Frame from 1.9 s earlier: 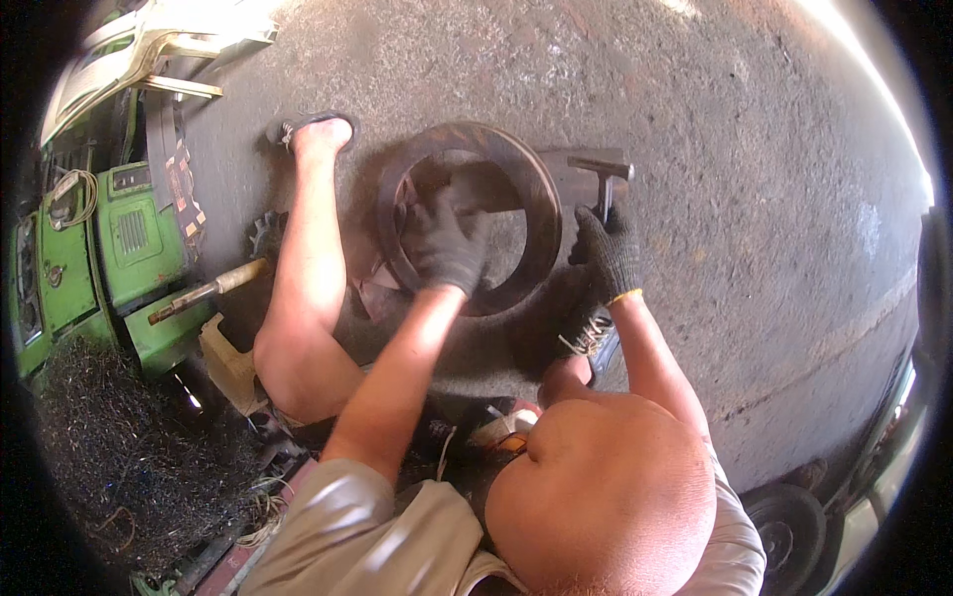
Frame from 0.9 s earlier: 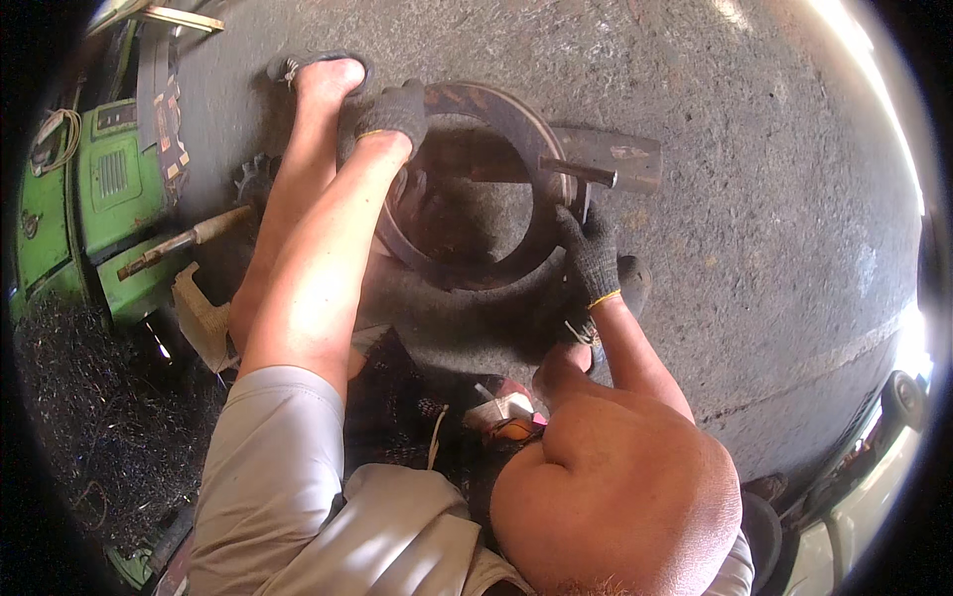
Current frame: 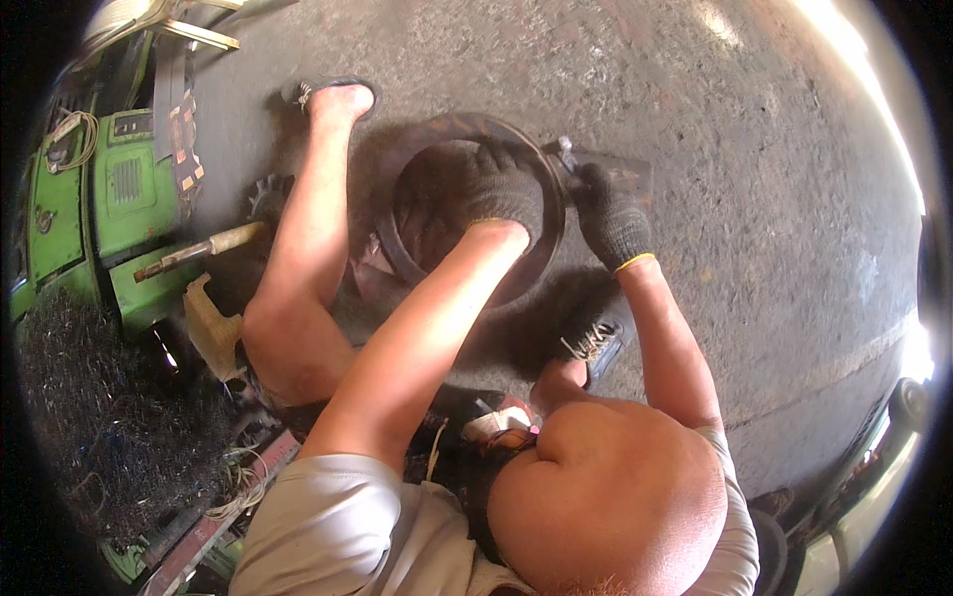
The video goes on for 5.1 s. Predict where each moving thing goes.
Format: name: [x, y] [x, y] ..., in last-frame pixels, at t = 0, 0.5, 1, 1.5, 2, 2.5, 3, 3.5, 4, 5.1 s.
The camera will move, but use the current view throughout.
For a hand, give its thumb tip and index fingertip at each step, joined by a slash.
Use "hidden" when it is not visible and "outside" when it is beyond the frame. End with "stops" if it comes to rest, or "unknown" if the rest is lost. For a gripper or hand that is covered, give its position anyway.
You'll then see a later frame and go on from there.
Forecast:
small metal hammer: [575, 176] [578, 182] [558, 133] [566, 153] [564, 152] [570, 138] [550, 127] [584, 141] [574, 143] [568, 144]
left hand: [526, 193]/[513, 151] [529, 184]/[515, 153] [539, 168]/[523, 143] [533, 176]/[516, 147] [538, 173]/[516, 145] [543, 173]/[521, 144] [540, 166]/[521, 147] [539, 179]/[521, 149] stops
right hand: [576, 186]/[581, 172] [576, 193]/[584, 192] [547, 145]/[561, 143] [560, 165]/[576, 162] [557, 159]/[573, 156] [554, 154]/[572, 152] [549, 139]/[560, 133] [577, 155]/[585, 159] [561, 160]/[573, 161] [556, 160]/[571, 158]

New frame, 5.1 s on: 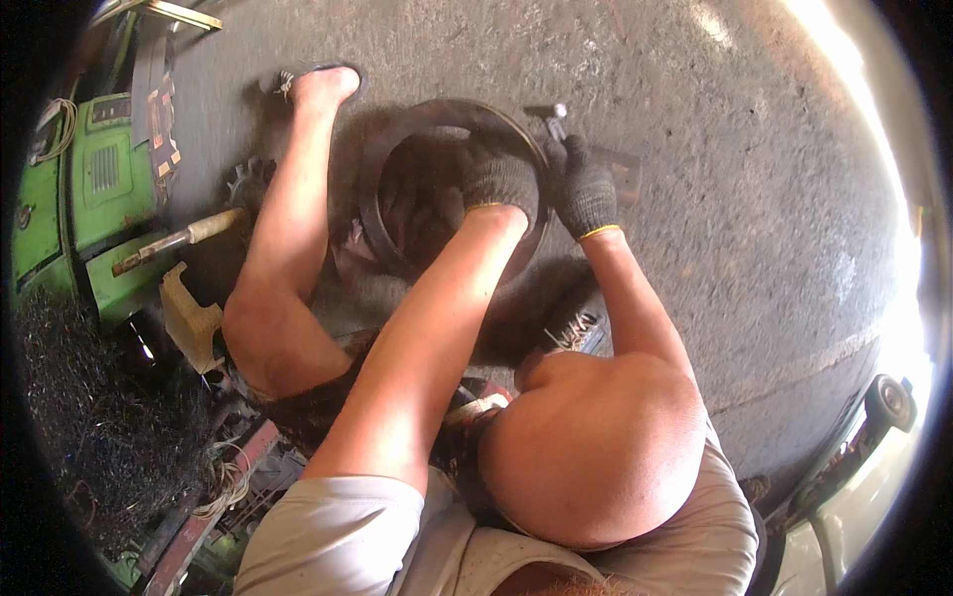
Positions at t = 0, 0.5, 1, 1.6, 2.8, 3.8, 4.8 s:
right hand: [546, 150]/[560, 149] [542, 143]/[557, 148] [543, 146]/[557, 146] [554, 160]/[564, 153] [561, 173]/[569, 144] [552, 172]/[565, 150] [552, 173]/[567, 153]

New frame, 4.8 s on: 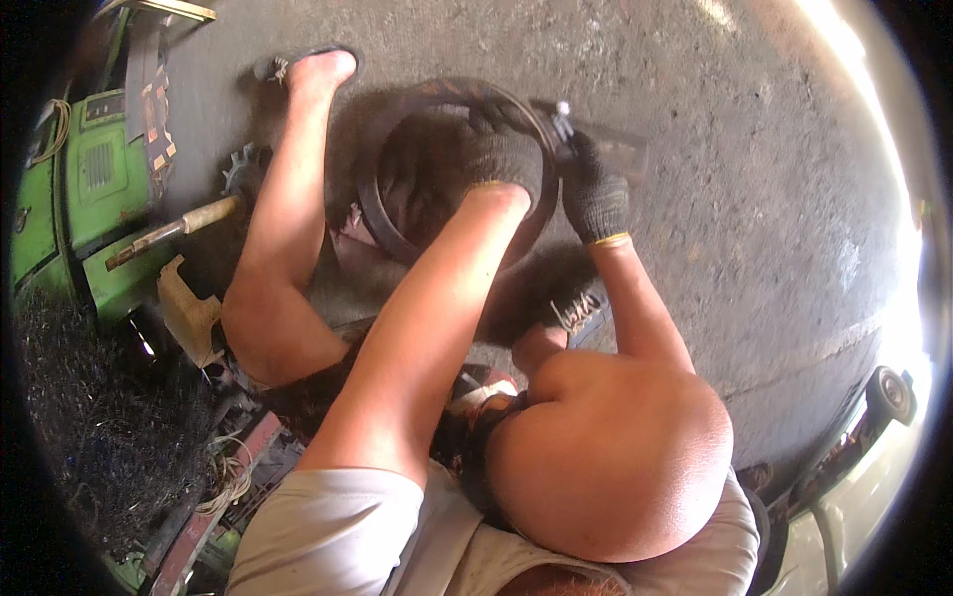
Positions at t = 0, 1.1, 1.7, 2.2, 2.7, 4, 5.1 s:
small metal hammer: [564, 133] [578, 192] [553, 123] [553, 130] [567, 133] [575, 156] [567, 138]
left hand: [522, 145]/[508, 110] [516, 190]/[482, 103] [502, 180]/[490, 107] [509, 155]/[498, 107] [512, 156]/[500, 105] [515, 163]/[505, 108] [508, 145]/[500, 106]
right hand: [556, 153]/[571, 132] [577, 217]/[584, 197] [556, 155]/[566, 130] [555, 149]/[564, 134] [562, 158]/[573, 136] [567, 171]/[578, 154] [567, 158]/[574, 149]

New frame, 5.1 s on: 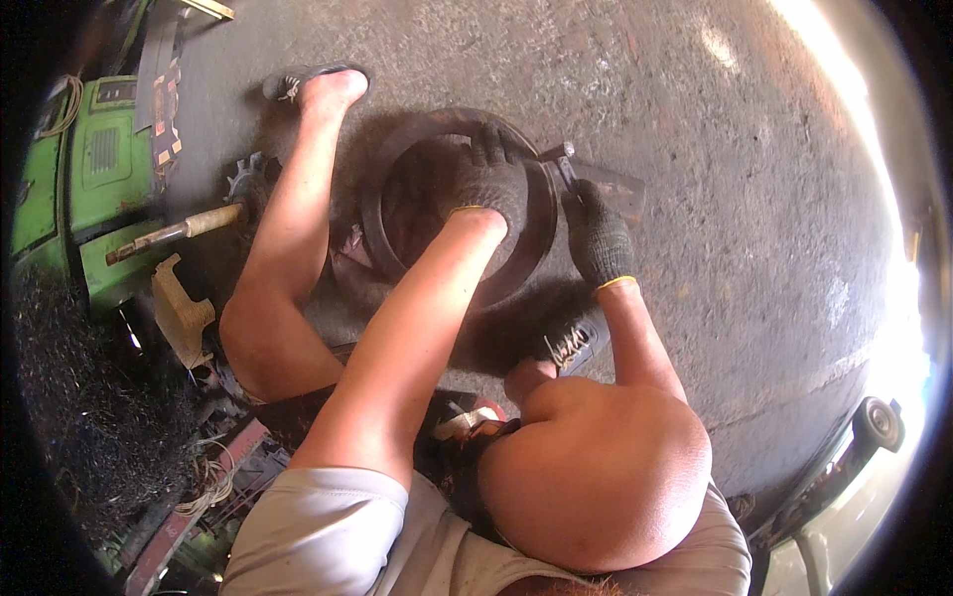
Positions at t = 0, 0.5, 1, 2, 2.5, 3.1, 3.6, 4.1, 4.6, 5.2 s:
small metal hammer: [569, 177] [518, 120] [535, 124] [586, 231] [573, 216] [580, 220] [581, 225] [568, 235] [581, 190] [561, 170]
left hand: [511, 180]/[505, 140] [533, 176]/[519, 135] [525, 191]/[513, 148] [525, 204]/[500, 126] [517, 200]/[500, 131] [518, 195]/[503, 126] [519, 195]/[502, 128] [517, 204]/[500, 128] [515, 189]/[504, 134] [514, 191]/[502, 137]
right hand: [567, 197]/[575, 187] [524, 135]/[530, 113] [535, 137]/[537, 126] [570, 256]/[584, 238] [564, 233]/[574, 223] [559, 229]/[571, 223] [565, 237]/[578, 230] [555, 248]/[563, 237] [569, 202]/[580, 186] [556, 182]/[567, 175]

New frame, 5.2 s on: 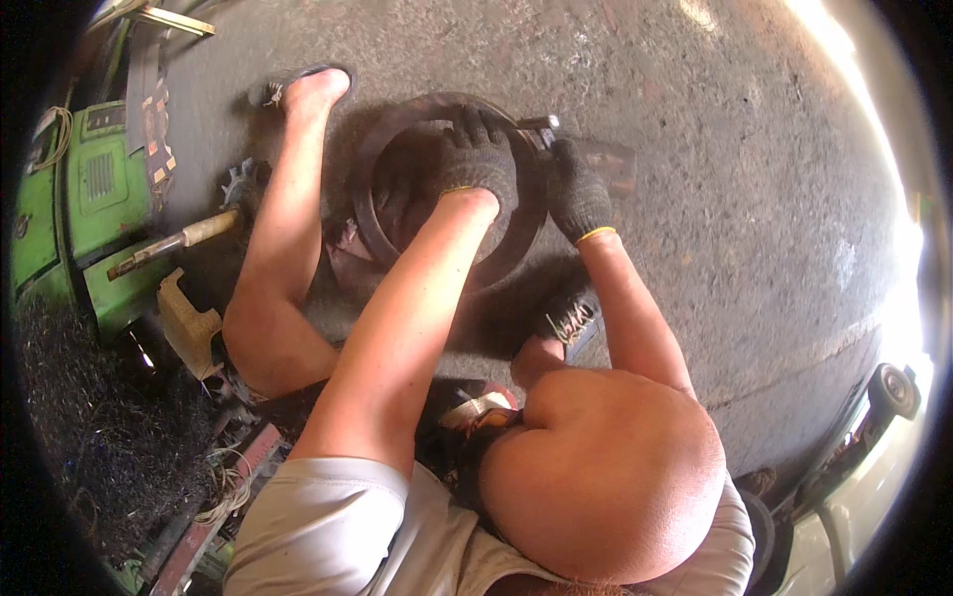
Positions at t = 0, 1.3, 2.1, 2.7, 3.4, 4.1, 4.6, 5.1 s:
small metal hammer: [548, 145] [547, 140] [559, 130] [564, 126] [544, 137] [543, 111] [562, 122] [585, 224]
left hand: [504, 171]/[487, 119] [507, 164]/[488, 113] [512, 156]/[487, 114] [514, 166]/[495, 126] [511, 168]/[491, 120] [509, 169]/[492, 119] [508, 173]/[489, 116] [463, 293]/[456, 265]
right hand: [543, 156]/[555, 149] [536, 152]/[551, 152] [542, 142]/[553, 135] [554, 116]/[548, 127] [554, 164]/[555, 137] [541, 140]/[546, 116] [563, 133]/[569, 119] [565, 235]/[563, 217]

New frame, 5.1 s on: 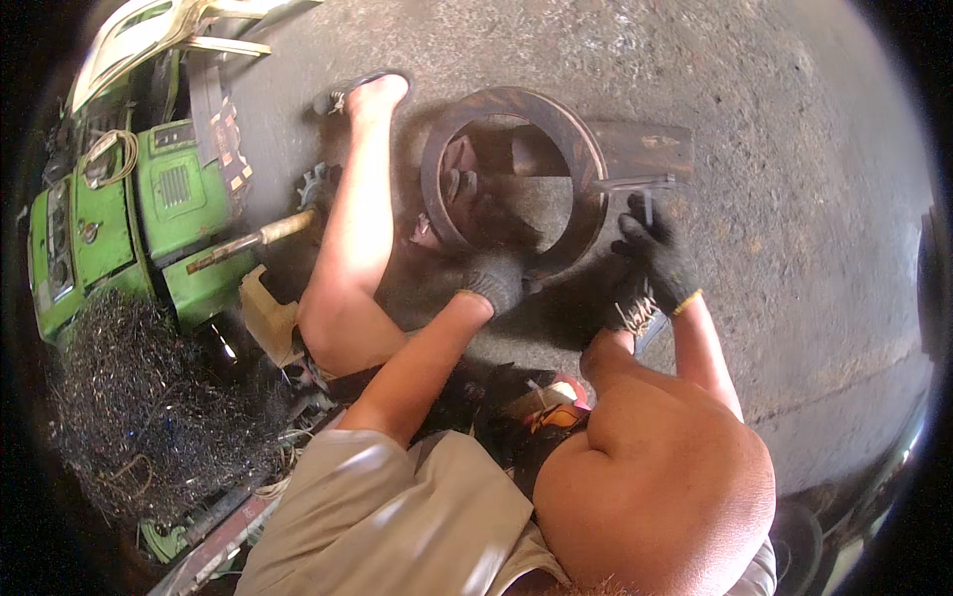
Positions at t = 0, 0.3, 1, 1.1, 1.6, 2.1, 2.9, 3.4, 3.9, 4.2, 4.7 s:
small metal hammer: [648, 210] [598, 193] [666, 174] [679, 178] [629, 132] [609, 130] [607, 134] [607, 146] [611, 149] [610, 129] [622, 123]
left hand: [534, 283]/[527, 255] [538, 283]/[529, 265] [569, 285]/[551, 261] [569, 269]/[543, 228] [552, 174]/[533, 117] [554, 162]/[543, 127] [549, 155]/[540, 132] [554, 157]/[546, 128] [557, 172]/[547, 121] [559, 166]/[540, 112] [557, 162]/[536, 109]
right hand: [628, 221]/[626, 204] [589, 206]/[594, 196] [645, 181]/[643, 183] [658, 180]/[656, 182] [625, 165]/[638, 142] [603, 155]/[612, 129] [599, 157]/[612, 131] [599, 170]/[615, 145] [610, 173]/[621, 142] [604, 161]/[613, 134] [613, 141]/[621, 125]

